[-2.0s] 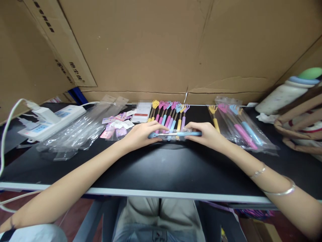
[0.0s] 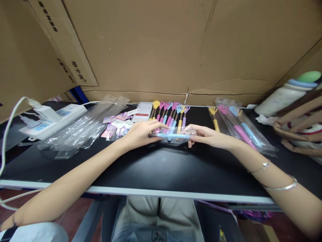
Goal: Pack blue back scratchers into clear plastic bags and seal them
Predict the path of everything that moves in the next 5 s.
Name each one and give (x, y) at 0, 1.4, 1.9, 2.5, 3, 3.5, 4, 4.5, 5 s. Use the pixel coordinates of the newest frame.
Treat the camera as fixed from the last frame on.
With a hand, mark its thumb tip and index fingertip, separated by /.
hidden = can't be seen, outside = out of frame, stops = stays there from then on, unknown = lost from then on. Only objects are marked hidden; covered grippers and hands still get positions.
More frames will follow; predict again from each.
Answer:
blue back scratcher: (162, 135) (158, 137) (156, 137) (159, 121) (181, 112) (173, 127) (170, 126) (170, 124) (173, 125)
clear plastic bag: (157, 134) (157, 136) (156, 136) (158, 121) (180, 112) (173, 126) (170, 124) (171, 124) (173, 124)
left hand: (161, 138)/(167, 129) (165, 139)/(169, 130) (165, 139)/(167, 130) (169, 124)/(168, 117) (187, 113)/(187, 110) (176, 129)/(176, 124) (179, 158)/(174, 142) (175, 143)/(171, 142) (170, 141)/(175, 140)
right hand: (189, 138)/(182, 136) (184, 138)/(176, 134) (185, 138)/(178, 133) (200, 131)/(199, 130) (207, 123)/(208, 121) (182, 143)/(182, 144) (179, 147)/(182, 146) (178, 140)/(180, 140) (179, 140)/(181, 137)

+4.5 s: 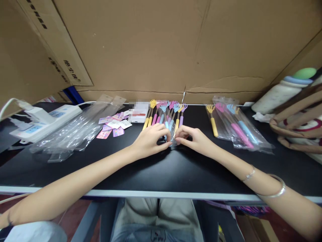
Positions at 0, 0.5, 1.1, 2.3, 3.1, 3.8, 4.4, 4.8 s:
left hand: (171, 142)/(168, 142) (166, 140)/(171, 140) (172, 140)/(167, 140) (172, 142)/(170, 138) (170, 143)/(168, 140) (170, 141)/(171, 140) (170, 137)/(170, 140) (177, 147)/(171, 142)
right hand: (175, 139)/(176, 139) (176, 139)/(177, 137) (176, 138)/(177, 137) (178, 137)/(181, 133) (178, 136)/(179, 133) (175, 141)/(176, 137) (181, 132)/(180, 135) (180, 138)/(175, 139)

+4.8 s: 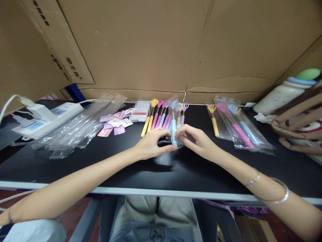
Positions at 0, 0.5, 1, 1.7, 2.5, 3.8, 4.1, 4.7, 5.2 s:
blue back scratcher: (174, 122) (172, 113) (168, 123) (168, 126) (173, 124) stops
clear plastic bag: (174, 120) (172, 110) (167, 121) (168, 125) (173, 123) stops
left hand: (178, 146)/(172, 141) (176, 142)/(171, 142) (175, 138)/(171, 141) (176, 139)/(172, 143) (176, 140)/(170, 138) (177, 143)/(171, 145) (177, 140)/(173, 145) (175, 136)/(172, 146) (173, 140)/(174, 148)
right hand: (181, 138)/(176, 139) (180, 137)/(176, 137) (180, 137)/(177, 134) (178, 139)/(176, 137) (177, 143)/(184, 145) (176, 141)/(181, 145) (176, 139)/(181, 145) (176, 141)/(181, 146) (176, 138)/(180, 142)

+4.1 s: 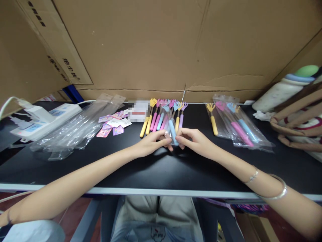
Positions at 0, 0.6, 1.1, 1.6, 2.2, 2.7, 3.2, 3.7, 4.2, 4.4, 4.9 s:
left hand: (176, 139)/(171, 144) (173, 135)/(171, 145) (172, 139)/(173, 147) (174, 138)/(172, 148) (175, 136)/(173, 147) (174, 135)/(172, 147) (176, 135)/(172, 147) (176, 137)/(169, 151) (175, 145)/(175, 141) (171, 146)/(175, 140) (173, 143)/(175, 143)
right hand: (174, 138)/(180, 144) (175, 140)/(180, 144) (175, 137)/(179, 141) (174, 135)/(178, 140) (176, 133)/(181, 132) (177, 131)/(177, 134) (174, 141)/(177, 138) (174, 143)/(175, 144) (177, 136)/(173, 140) (176, 132)/(174, 136) (176, 137)/(174, 131)

